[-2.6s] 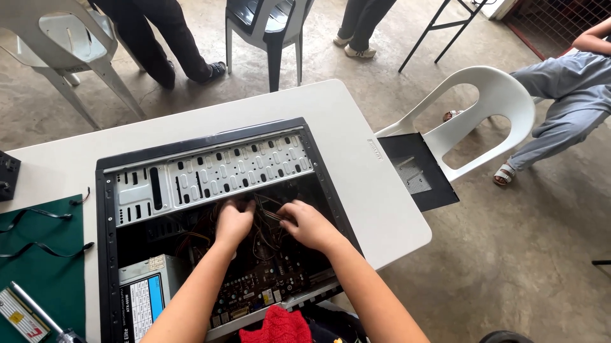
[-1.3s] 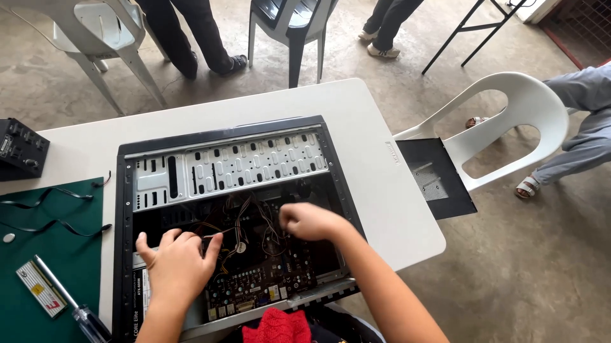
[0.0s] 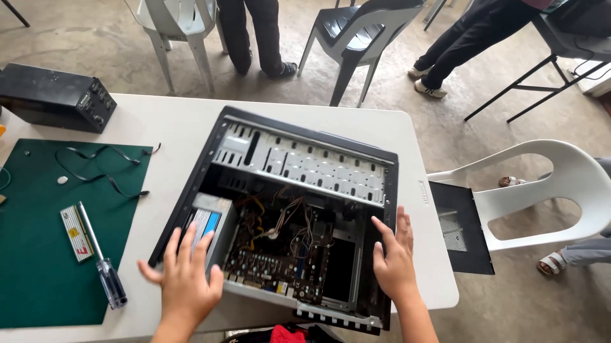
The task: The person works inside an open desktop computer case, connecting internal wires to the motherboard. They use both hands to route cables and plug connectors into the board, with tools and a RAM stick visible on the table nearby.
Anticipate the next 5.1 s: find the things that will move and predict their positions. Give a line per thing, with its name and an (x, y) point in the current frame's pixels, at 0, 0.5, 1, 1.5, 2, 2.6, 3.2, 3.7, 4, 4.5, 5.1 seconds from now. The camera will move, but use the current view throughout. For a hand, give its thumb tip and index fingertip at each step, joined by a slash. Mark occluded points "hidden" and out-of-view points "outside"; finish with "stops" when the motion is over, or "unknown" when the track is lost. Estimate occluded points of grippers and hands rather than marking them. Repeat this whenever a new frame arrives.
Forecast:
open black desktop computer case: (284, 217) (302, 198) (279, 195) stops
bundle of thin multicolored wires with connectors: (305, 221) (305, 221) (305, 221) (297, 189) (306, 181) (302, 199) (302, 202) (300, 205) (301, 205) (298, 206) (295, 207)
left hand: (214, 269)/(211, 235) (206, 179)/(215, 150) (282, 234)/(286, 231) (280, 244)/(282, 241) (283, 238)/(284, 236) (280, 239)/(278, 236) (282, 243)/(279, 240) (281, 241)/(278, 239) (280, 242)/(277, 239) (285, 240)/(278, 238) (285, 239)/(277, 236)
right hand: (378, 248)/(374, 220) (297, 280)/(285, 270) (310, 202)/(307, 181) (311, 202)/(309, 180) stops

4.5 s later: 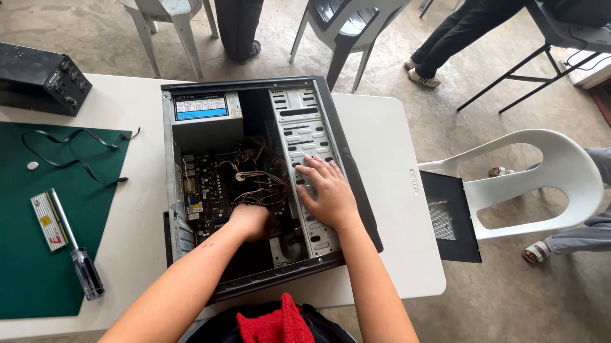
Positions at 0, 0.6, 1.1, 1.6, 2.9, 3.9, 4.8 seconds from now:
bundle of thin multicolored wires with connectors: (261, 191) (262, 193) (265, 192) (266, 192) (269, 192) (262, 201) (266, 206)
left hand: (269, 230)/(262, 228) (270, 229)/(262, 226) (266, 229)/(261, 225) (262, 229)/(261, 227) (262, 224)/(265, 224) (242, 219)/(246, 211) (241, 189)/(253, 167)

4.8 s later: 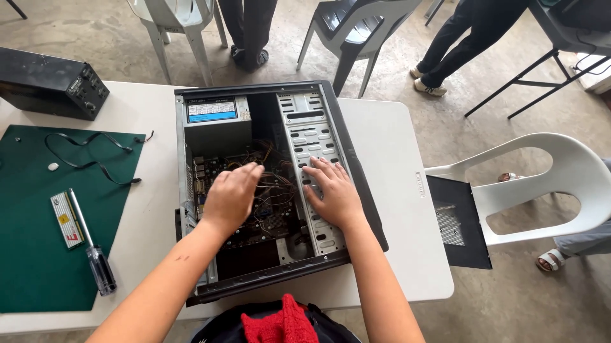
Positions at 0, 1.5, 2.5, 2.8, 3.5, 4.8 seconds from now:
left hand: (249, 191)/(260, 168) (256, 215)/(258, 217) (273, 233)/(271, 230) (276, 232)/(272, 233) (270, 238)/(271, 230) (269, 238)/(266, 236)

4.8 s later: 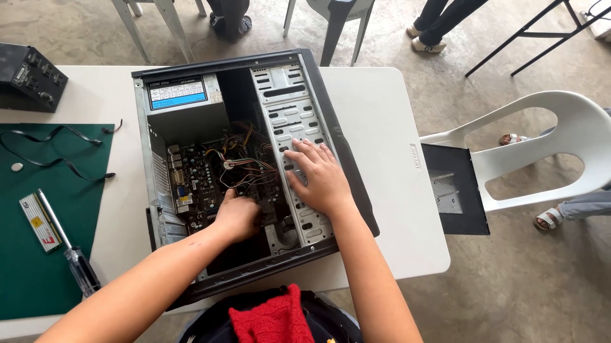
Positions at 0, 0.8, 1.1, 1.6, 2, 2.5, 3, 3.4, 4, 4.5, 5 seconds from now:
left hand: (257, 224)/(254, 222) (259, 221)/(253, 215) (259, 219)/(254, 216) (258, 218)/(258, 216) (257, 209)/(255, 203) (258, 219)/(252, 222) (262, 222)/(263, 223) (262, 227)/(262, 229) (264, 219)/(262, 223) stops

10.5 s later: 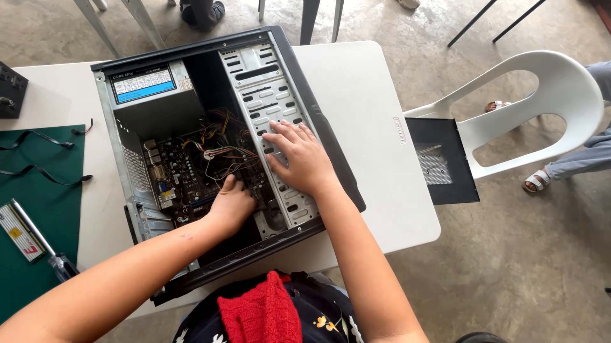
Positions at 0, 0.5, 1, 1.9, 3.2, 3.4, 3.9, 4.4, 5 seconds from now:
left hand: (247, 204)/(248, 204) (244, 206)/(247, 208) (248, 205)/(248, 211) (248, 210)/(246, 202) (240, 199)/(251, 190) (240, 204)/(249, 196) (246, 202)/(251, 202) (250, 194)/(252, 191) (249, 198)/(255, 191)

